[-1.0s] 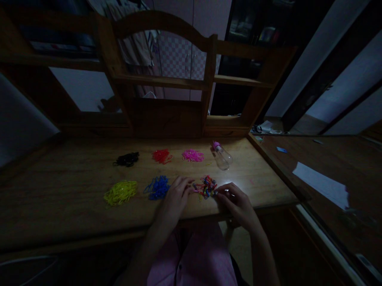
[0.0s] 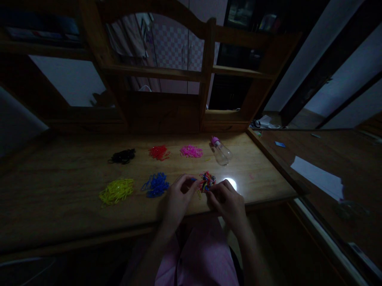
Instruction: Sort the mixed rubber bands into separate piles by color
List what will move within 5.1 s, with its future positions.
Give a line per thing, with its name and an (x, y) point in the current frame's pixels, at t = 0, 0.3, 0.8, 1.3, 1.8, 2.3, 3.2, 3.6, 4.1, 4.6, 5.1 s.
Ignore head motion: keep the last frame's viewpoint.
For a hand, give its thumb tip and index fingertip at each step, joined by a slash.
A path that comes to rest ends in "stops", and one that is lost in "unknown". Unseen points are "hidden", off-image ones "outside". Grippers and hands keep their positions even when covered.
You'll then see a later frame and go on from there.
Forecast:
small bunch of blue bands: hidden hidden hidden hidden hidden (198, 179) (198, 178) (177, 183) hidden hidden hidden
left hand: (199, 182)/(197, 183) (198, 182)/(197, 183) (201, 183)/(200, 185) (203, 187)/(204, 186) (203, 187)/(205, 187) (200, 183)/(203, 182) (199, 182)/(201, 181) (177, 185)/(178, 185) (170, 183)/(174, 179) (210, 187)/(210, 181) (211, 180)/(211, 179)
right hand: (211, 193)/(211, 191) (208, 194)/(210, 190) (212, 192)/(211, 190) (213, 189)/(213, 187) (208, 184)/(209, 183) (203, 186)/(203, 184) (202, 184)/(199, 184) (214, 181)/(210, 181) (234, 178)/(229, 176) (230, 178)/(225, 179) (230, 178)/(225, 178)

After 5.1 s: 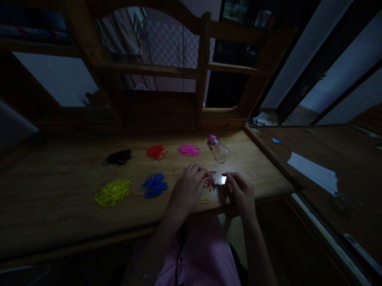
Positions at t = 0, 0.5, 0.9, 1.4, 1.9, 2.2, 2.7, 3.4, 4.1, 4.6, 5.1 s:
bunch of mixed-color bands: (210, 182) (207, 181) (207, 181) (210, 181) (203, 181) stops
small bunch of red bands: hidden (199, 170) (204, 173) (198, 169) (190, 165) (187, 171) (185, 172) (181, 186) (149, 159) hidden hidden
left hand: (210, 178)/(210, 177) (201, 168)/(200, 167) (203, 176)/(206, 176) (206, 184)/(210, 181) (190, 168)/(188, 165) (186, 174)/(190, 166) (181, 169)/(189, 160) (182, 180)/(188, 172) (138, 156)/(145, 149) (120, 145)/(136, 143) (193, 185)/(195, 181)
right hand: (229, 175)/(224, 176) (229, 176)/(223, 177) (228, 176)/(223, 177) (228, 176)/(224, 177) (229, 176)/(223, 177) (228, 176)/(223, 177) (228, 175)/(222, 176) (211, 164)/(211, 166) (222, 168)/(219, 165) (222, 171)/(218, 169) (222, 171)/(218, 169)

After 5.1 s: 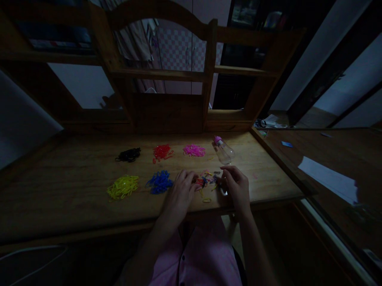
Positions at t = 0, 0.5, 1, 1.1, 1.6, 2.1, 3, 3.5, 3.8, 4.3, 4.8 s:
left hand: (197, 184)/(199, 180) (195, 177)/(197, 180) (197, 174)/(199, 173) (200, 175)/(201, 176) (199, 171)/(200, 172) (200, 171)/(200, 172) (199, 168)/(200, 168) (199, 169)/(199, 167) (201, 170)/(198, 169) (196, 167)/(195, 163) (198, 169)/(200, 168)

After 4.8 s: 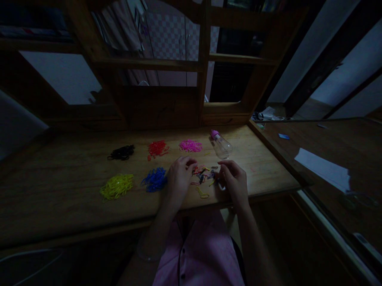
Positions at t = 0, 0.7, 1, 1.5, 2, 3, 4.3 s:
left hand: (195, 164)/(197, 163) (191, 150)/(193, 147) (191, 154)/(192, 152) (194, 164)/(196, 166) (198, 173)/(199, 174) (154, 168)/(158, 166) (193, 173)/(197, 170)

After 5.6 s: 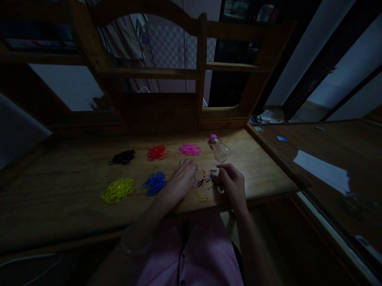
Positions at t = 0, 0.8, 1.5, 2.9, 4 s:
few black bands: (201, 182) (202, 182) (184, 170) hidden hidden
left hand: (194, 174)/(200, 173) (199, 182)/(200, 184) (179, 172)/(182, 175) (196, 176)/(196, 173) (213, 176)/(216, 178)

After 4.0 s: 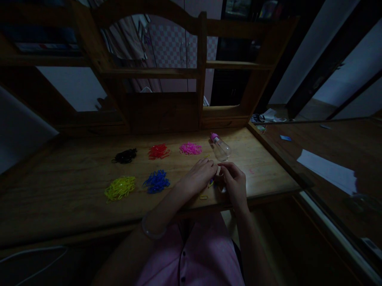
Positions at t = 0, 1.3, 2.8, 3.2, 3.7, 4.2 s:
left hand: (213, 174)/(216, 176) (154, 168)/(166, 160) (179, 181)/(181, 179) (158, 179)/(156, 177) (196, 180)/(196, 182) (203, 174)/(206, 174)

